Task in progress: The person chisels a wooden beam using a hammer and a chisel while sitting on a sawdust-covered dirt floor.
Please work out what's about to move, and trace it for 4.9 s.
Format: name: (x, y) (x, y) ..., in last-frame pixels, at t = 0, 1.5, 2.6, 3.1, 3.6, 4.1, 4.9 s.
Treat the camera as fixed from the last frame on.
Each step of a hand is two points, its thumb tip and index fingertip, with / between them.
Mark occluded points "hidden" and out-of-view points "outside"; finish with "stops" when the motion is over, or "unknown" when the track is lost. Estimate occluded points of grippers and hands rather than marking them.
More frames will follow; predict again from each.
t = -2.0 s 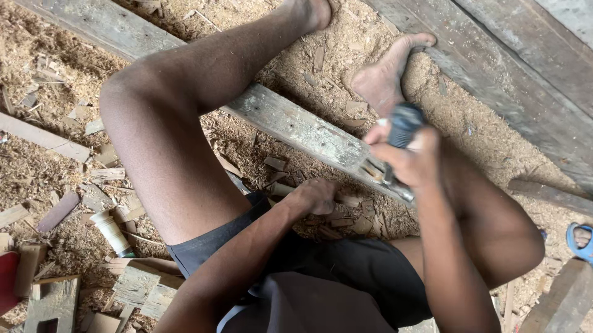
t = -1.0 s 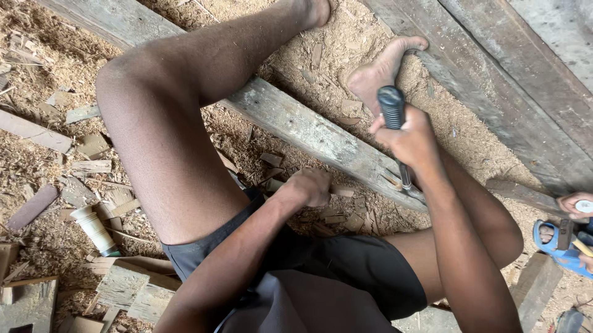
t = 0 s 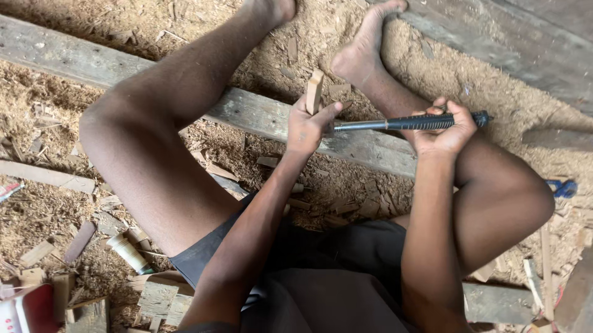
claw hammer with black grip: (398, 124) (411, 125) (405, 102) (449, 133) (465, 147) (480, 127) (444, 168)
small wooden stick: (314, 93) (330, 82) (332, 88) (355, 84) (371, 227) (360, 139) (325, 208)
left hand: (340, 104)/(323, 115) (330, 98)/(323, 106) (334, 99)/(326, 109) (348, 93)/(343, 99) (357, 222)/(348, 221) (361, 150)/(367, 148) (283, 174)/(275, 180)
right hand: (454, 101)/(446, 101) (467, 100)/(469, 101) (437, 76)/(443, 77) (535, 125)/(528, 133) (554, 150)/(548, 151) (506, 98)/(514, 100) (443, 173)/(438, 163)

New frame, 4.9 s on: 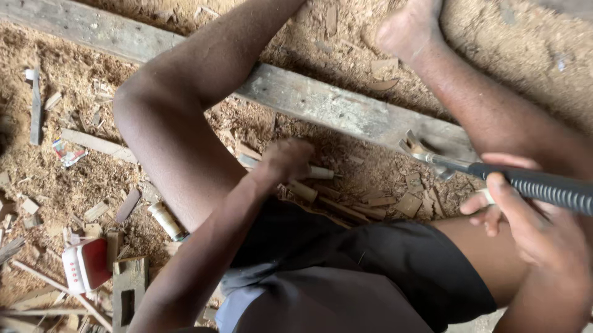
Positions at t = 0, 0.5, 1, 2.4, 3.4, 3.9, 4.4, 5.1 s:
claw hammer with black grip: (491, 173) (411, 206) (424, 200) (411, 65) (460, 97) (462, 95) (468, 115) (388, 89)
wide chisel with cream handle: (287, 183) (275, 165) (308, 172) (344, 104) (405, 111) (408, 109) (334, 70) (226, 107)
left hand: (304, 162)/(295, 168) (309, 188)/(308, 178) (329, 190)/(329, 174) (400, 107)/(388, 106) (461, 111)/(452, 115) (465, 113)/(449, 98) (388, 74)/(381, 73) (283, 88)/(279, 97)
right hand: (489, 180)/(485, 165) (425, 204)/(409, 201) (421, 246)/(424, 184) (478, 87)/(480, 76) (523, 119)/(524, 106) (525, 117)/(525, 101) (490, 167)/(499, 149) (409, 127)/(411, 109)

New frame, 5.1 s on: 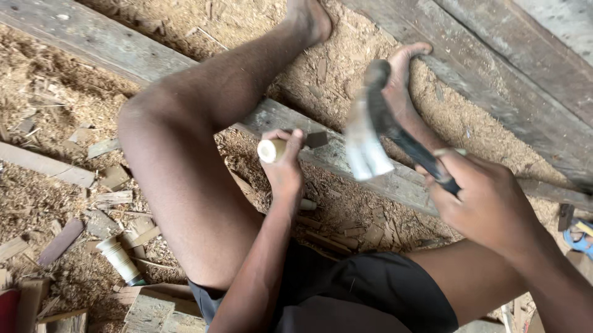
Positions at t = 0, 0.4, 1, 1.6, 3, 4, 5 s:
claw hammer with black grip: (412, 148) (342, 139) (339, 137) (403, 211) (405, 225) (400, 222) (413, 226)
wide chisel with cream handle: (289, 146) (287, 145) (287, 155) (296, 149) (306, 115) (292, 111) (334, 131)
left hand: (296, 130)/(290, 138) (299, 135)/(283, 130) (273, 150)/(279, 148) (304, 136)/(295, 139) (303, 111)/(293, 110) (285, 101)/(270, 93) (334, 122)/(320, 112)
right hand: (430, 180)/(431, 166) (344, 122)/(344, 119) (349, 141)/(341, 132) (385, 228)/(387, 222) (387, 251)/(389, 239) (382, 239)/(387, 230) (400, 236)/(403, 228)

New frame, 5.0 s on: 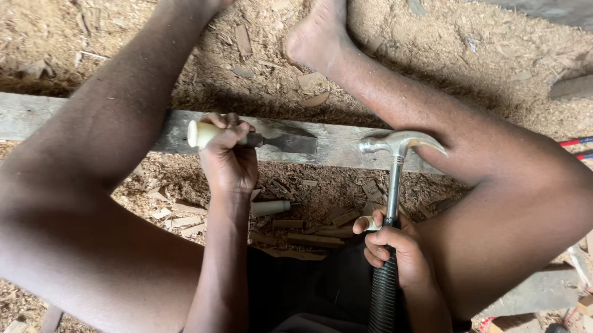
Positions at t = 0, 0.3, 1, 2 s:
claw hammer with black grip: (392, 217) (394, 206) (372, 206) (381, 209)
wide chisel with cream handle: (248, 139) (296, 152) (279, 147) (249, 127)
left hand: (241, 128)/(220, 123) (301, 149)/(281, 144) (275, 140)/(260, 134) (245, 118)/(224, 118)
right hand: (377, 235)/(379, 223) (373, 223)/(379, 208) (360, 233)/(363, 222) (365, 221)/(369, 210)

